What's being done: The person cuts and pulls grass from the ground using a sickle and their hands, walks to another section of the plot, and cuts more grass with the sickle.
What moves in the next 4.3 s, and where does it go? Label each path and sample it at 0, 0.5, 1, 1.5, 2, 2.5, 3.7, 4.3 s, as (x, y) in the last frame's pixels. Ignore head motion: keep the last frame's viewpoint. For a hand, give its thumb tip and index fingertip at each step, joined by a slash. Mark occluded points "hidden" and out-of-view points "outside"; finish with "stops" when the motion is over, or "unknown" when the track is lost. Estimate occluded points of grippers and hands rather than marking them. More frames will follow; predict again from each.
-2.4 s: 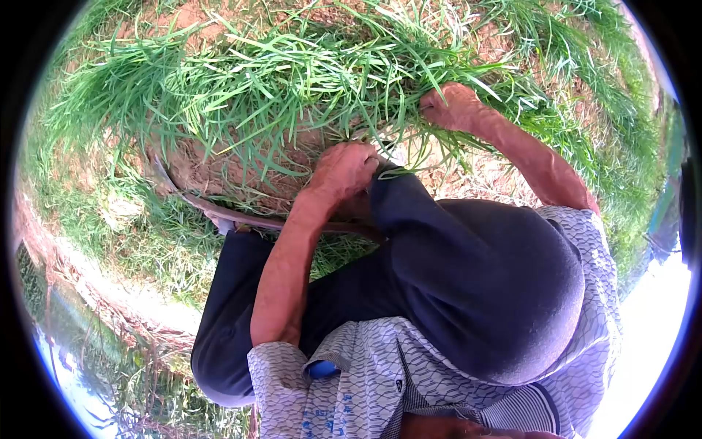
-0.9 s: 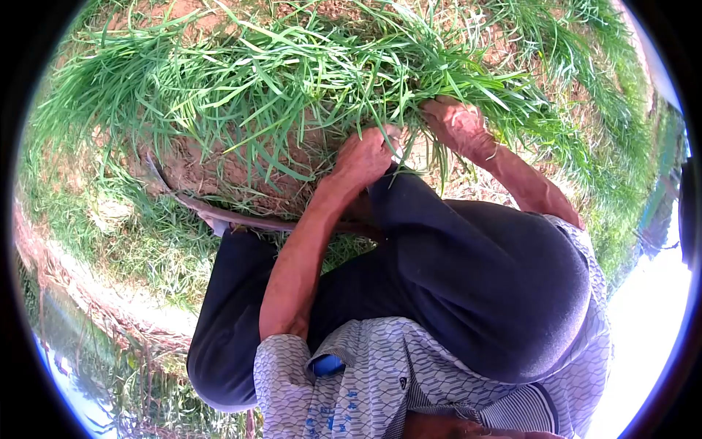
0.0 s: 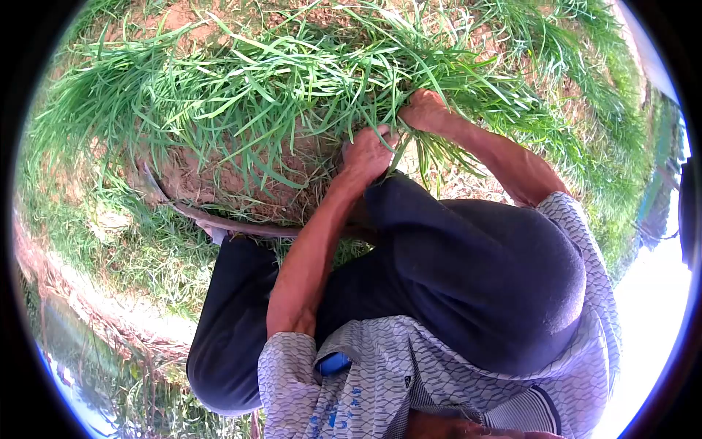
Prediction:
sickle with wooden handle: (241, 227) (241, 227) (241, 227) (241, 227) (245, 227) (309, 164) (586, 71) (566, 193)
left hand: (398, 138)/(389, 140) (411, 135)/(407, 133) (405, 156)/(405, 151) (333, 211)/(329, 196) (308, 240)/(312, 229) (253, 198)/(262, 165) (228, 253)/(229, 228) (411, 98)/(413, 92)
right hand: (403, 118)/(409, 112) (402, 120)/(403, 111) (495, 214)/(487, 213) (400, 175)/(389, 171) (375, 185)/(370, 181) (366, 171)/(343, 151) (511, 152)/(513, 131) (494, 241)/(494, 248)

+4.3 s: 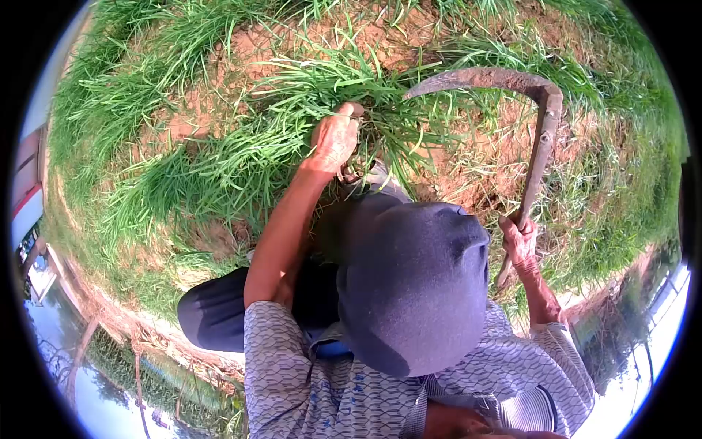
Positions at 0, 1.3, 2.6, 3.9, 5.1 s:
sickle with wooden handle: (544, 143) (455, 146) (458, 146) (425, 142) (435, 143)
left hand: (355, 121)/(358, 113) (364, 135)/(363, 126) (366, 141)/(358, 132) (332, 153)/(327, 150) (342, 155)/(332, 155)
right hand: (502, 220)/(507, 228) (457, 216)/(463, 218) (464, 230)/(471, 226) (461, 213)/(469, 212) (471, 186)/(476, 181)

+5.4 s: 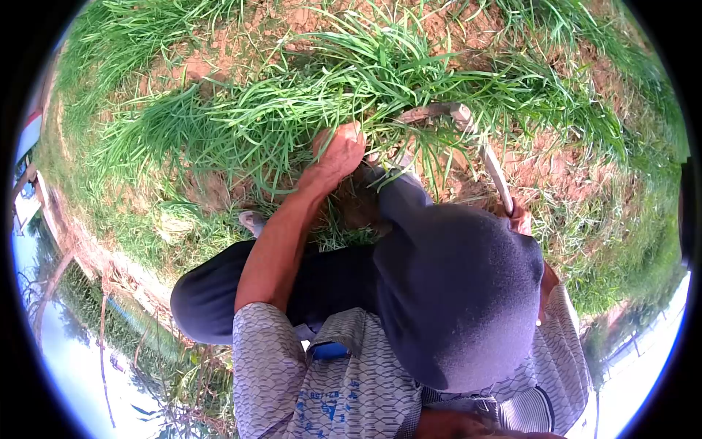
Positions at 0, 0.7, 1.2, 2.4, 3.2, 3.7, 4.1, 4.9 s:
sickle with wooden handle: (486, 154) (532, 158) (529, 183) (511, 171) (518, 178) (522, 114) (450, 114) (422, 75)
left hand: (355, 140)/(351, 136) (408, 142)/(414, 133) (405, 117)/(403, 105) (421, 105)/(427, 94) (374, 62)/(377, 53) (384, 169)/(375, 139) (369, 213)/(378, 181) (329, 149)/(330, 136)
right hand: (498, 204)/(504, 205) (500, 219)/(504, 223) (496, 242)/(499, 249) (484, 233)/(486, 239) (490, 237)/(494, 241) (495, 191)/(502, 198) (476, 181)/(489, 176) (454, 162)/(471, 148)

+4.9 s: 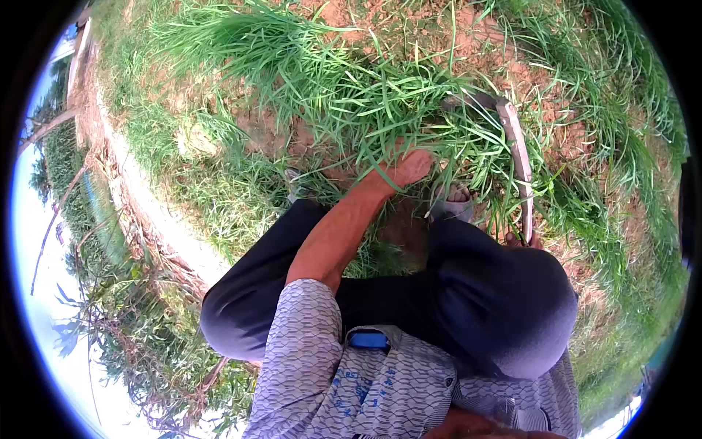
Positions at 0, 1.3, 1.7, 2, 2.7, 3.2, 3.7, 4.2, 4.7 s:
sickle with wooden handle: (520, 154) (500, 105) (497, 100) (459, 85) (463, 90) (454, 95) (491, 107) (490, 83) (489, 93)
left hand: (419, 167)/(423, 155) (276, 20)/(293, 20) (293, 130)/(296, 135) (350, 104)/(354, 107) (367, 108)/(363, 100) (361, 106)/(362, 103) (354, 131)/(347, 120) (298, 161)/(299, 158) (374, 94)/(367, 94)
right hand: (507, 234)/(522, 229) (494, 193)/(503, 198) (493, 188)/(501, 198) (476, 161)/(491, 162) (474, 167)/(484, 173) (473, 176)/(485, 179) (502, 209)/(513, 217) (499, 184)/(506, 189) (492, 189)/(498, 196)

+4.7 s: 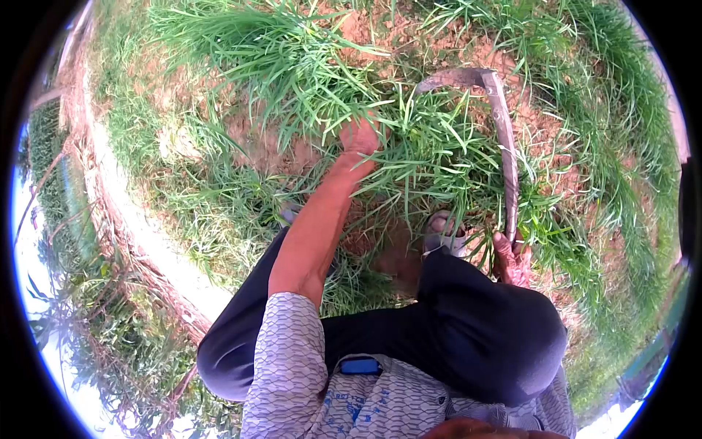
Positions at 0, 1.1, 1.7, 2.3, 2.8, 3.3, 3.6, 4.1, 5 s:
sickle with wooden handle: (506, 140) (467, 130) (506, 131) (504, 128) (506, 123) (451, 101) (454, 80) (453, 79) (435, 83)
left hand: (384, 122)/(377, 120) (374, 119)/(364, 108) (357, 100)/(356, 101) (386, 82)/(382, 72) (394, 129)/(391, 125) (276, 189)/(277, 180) (342, 186)/(344, 160) (258, 260)/(252, 242) (334, 197)/(330, 178)
right hand: (498, 234)/(500, 239) (481, 213)/(490, 208) (498, 227)/(502, 237) (496, 224)/(500, 236) (495, 216)/(500, 228) (478, 184)/(484, 178) (475, 171)/(486, 166) (470, 153)/(481, 149) (493, 176)/(500, 167)

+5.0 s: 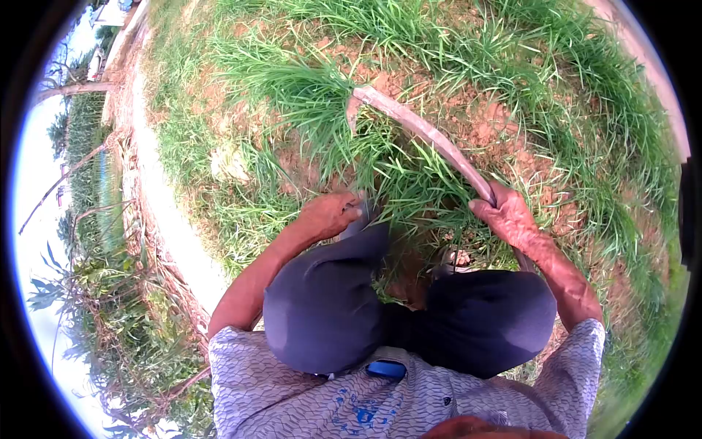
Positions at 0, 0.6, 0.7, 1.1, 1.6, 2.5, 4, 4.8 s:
sickle with wooden handle: (433, 136) (418, 92) (428, 86) (458, 98) (459, 117) (381, 63) (307, 107) (325, 75)
left hand: (358, 217)/(356, 205) (355, 112)/(330, 98) (369, 97)/(330, 83) (377, 99)/(346, 76) (362, 123)/(338, 89) (353, 73)/(328, 64) (346, 89)/(329, 81) (285, 104)/(280, 104)
right hand: (475, 204)/(484, 198) (445, 147)/(461, 149) (447, 144)/(463, 150) (468, 170)/(482, 178) (465, 185)/(475, 192) (390, 143)/(410, 148) (343, 134)/(357, 129) (331, 102)/(340, 109)

